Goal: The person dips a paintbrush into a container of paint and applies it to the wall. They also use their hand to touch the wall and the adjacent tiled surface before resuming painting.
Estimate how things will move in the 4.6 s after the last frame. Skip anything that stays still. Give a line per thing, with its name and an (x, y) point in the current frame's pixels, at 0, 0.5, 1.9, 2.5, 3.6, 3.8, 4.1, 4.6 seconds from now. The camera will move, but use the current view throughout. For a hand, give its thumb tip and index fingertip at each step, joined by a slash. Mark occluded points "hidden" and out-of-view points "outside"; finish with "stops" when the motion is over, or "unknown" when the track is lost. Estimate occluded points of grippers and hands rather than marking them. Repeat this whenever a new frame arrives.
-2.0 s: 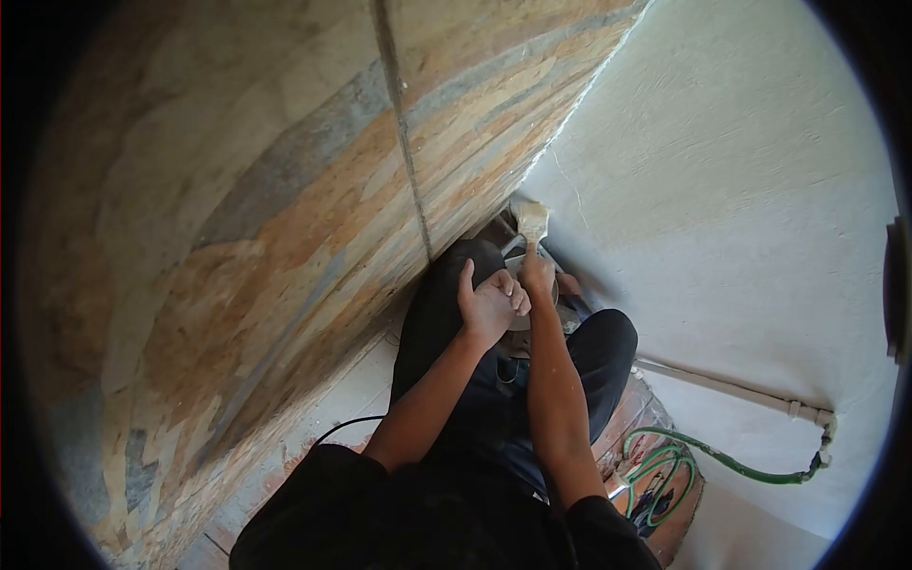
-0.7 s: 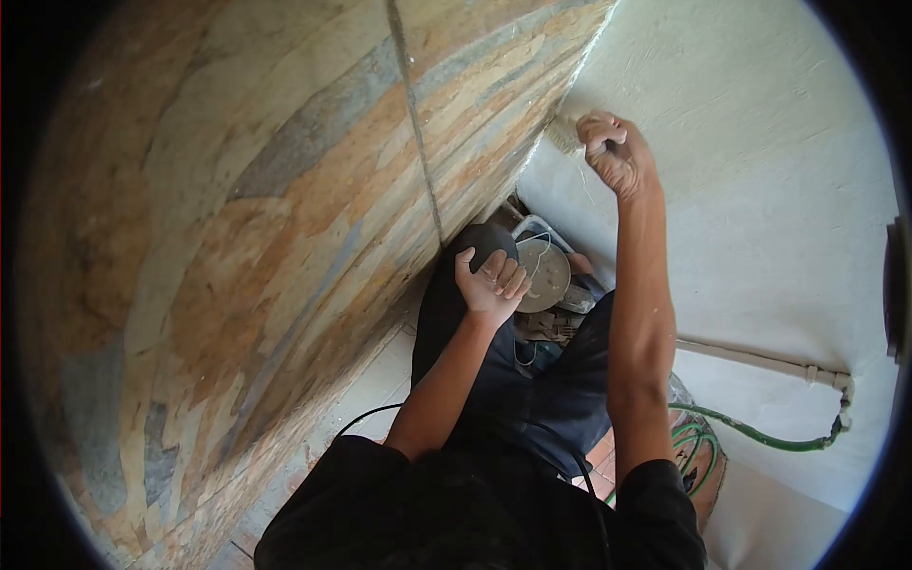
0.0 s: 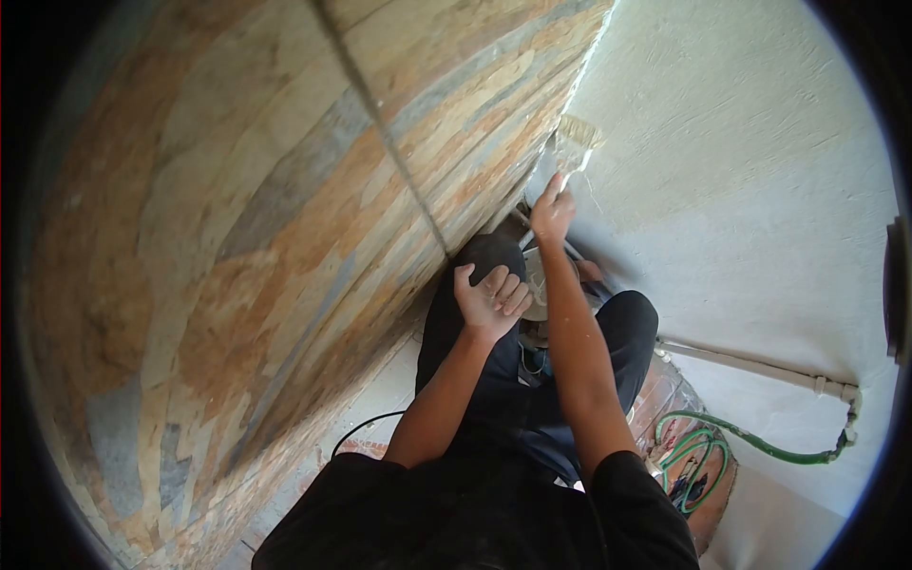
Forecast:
paint-covered flat paintbrush: (571, 154) (546, 190) (623, 426) (618, 420) (624, 435) (618, 438) (619, 442) (623, 443)
left hand: (472, 257)/(488, 291) (470, 263)/(486, 294) (531, 263)/(550, 252) unknown
right hand: (556, 172)/(551, 184) (536, 206)/(533, 226) (629, 433)/(632, 446) (624, 423)/(631, 435) (618, 457)/(614, 461) (610, 454)/(607, 461) (607, 459)/(605, 466) (608, 460)/(614, 458)

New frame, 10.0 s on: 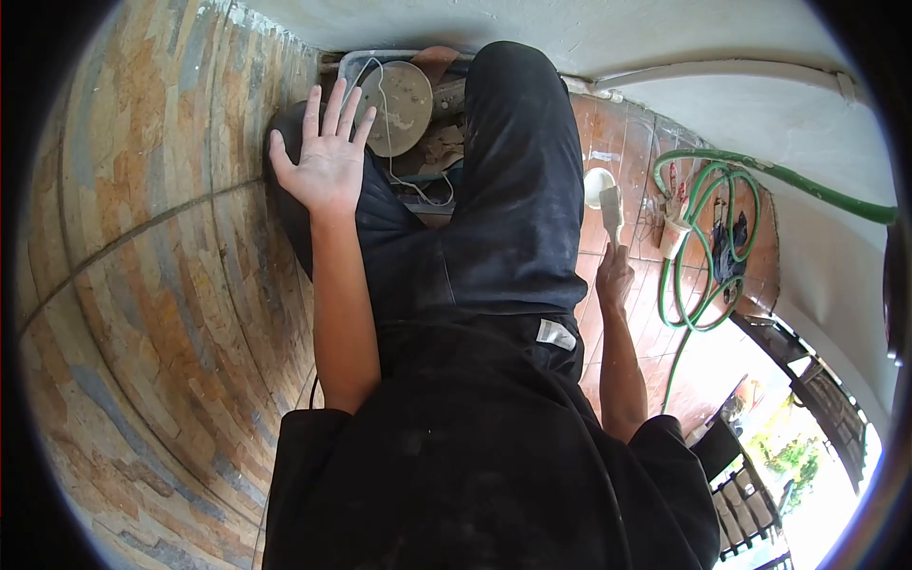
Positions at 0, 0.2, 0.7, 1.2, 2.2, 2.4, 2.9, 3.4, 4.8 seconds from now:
paint-covered flat paintbrush: (613, 217) (616, 215) (636, 206) (597, 49) (327, 32) outside outside outside outside
right hand: (612, 247)/(613, 251) (611, 247)/(612, 251) (633, 229)/(623, 252) (601, 97)/(578, 141) (330, 56)/(340, 75) (271, 16)/(277, 51) outside outside/(286, 27) outside/(332, 31)

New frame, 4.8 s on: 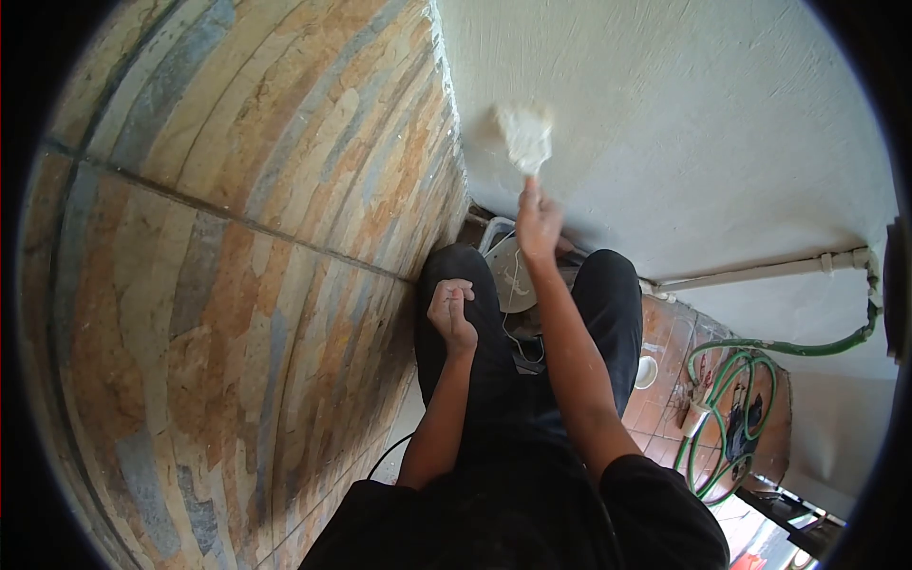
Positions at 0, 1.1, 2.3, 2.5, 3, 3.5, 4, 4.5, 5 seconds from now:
paint-covered flat paintbrush: (529, 148) (500, 208) hidden (646, 110) (619, 178) hidden (666, 129) (673, 156) outside
left hand: (453, 288)/(469, 286) (445, 288)/(465, 283) (448, 289)/(465, 287) (449, 290)/(466, 287) (467, 293)/(477, 292) (463, 289)/(475, 287) (473, 287)/(482, 286) stops
right hand: (531, 185)/(523, 209) (503, 219)/(493, 238) unknown

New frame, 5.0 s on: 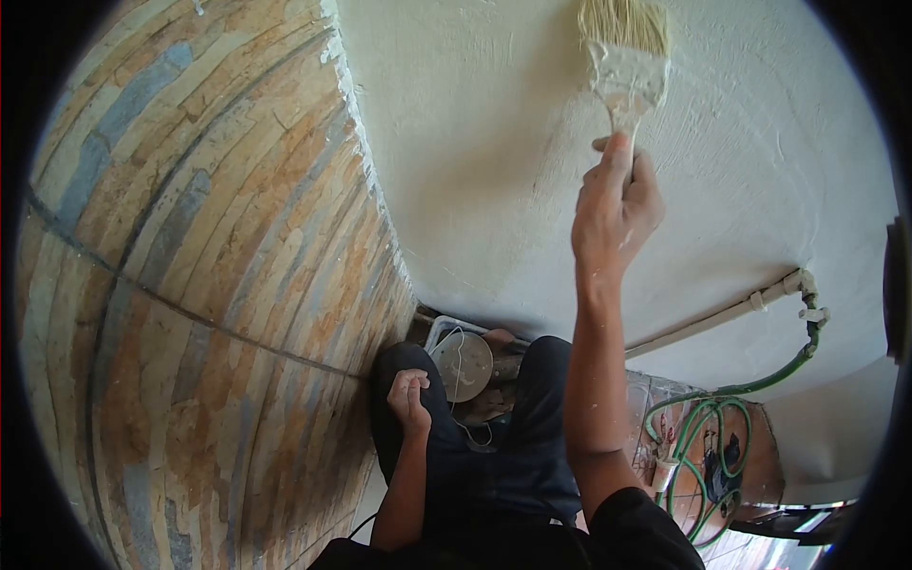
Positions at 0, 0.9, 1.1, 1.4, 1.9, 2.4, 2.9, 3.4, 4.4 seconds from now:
paint-covered flat paintbrush: (628, 77) (634, 80) (543, 201) (504, 305) outside (517, 296) (603, 53) (511, 258) (598, 101)
right hand: (610, 154)/(589, 171) (601, 161)/(565, 201) (533, 242)/(513, 272) (498, 328)/(492, 345) (699, 5)/(642, 47) (517, 319)/(507, 338) (590, 126)/(554, 166) (551, 309)/(549, 307) (618, 219)/(599, 168)

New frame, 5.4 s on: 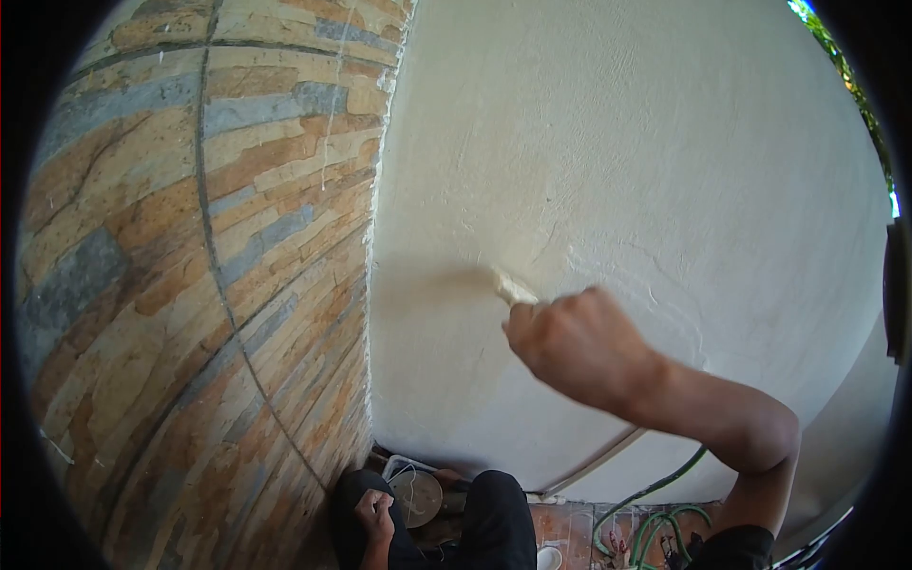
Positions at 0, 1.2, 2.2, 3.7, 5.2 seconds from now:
paint-covered flat paintbrush: (514, 292) (519, 315) (521, 216) outside (556, 102)
right hand: (533, 321)/(543, 320) (548, 361)/(531, 386) (580, 263)/(561, 295) outside (626, 34)/(600, 78)

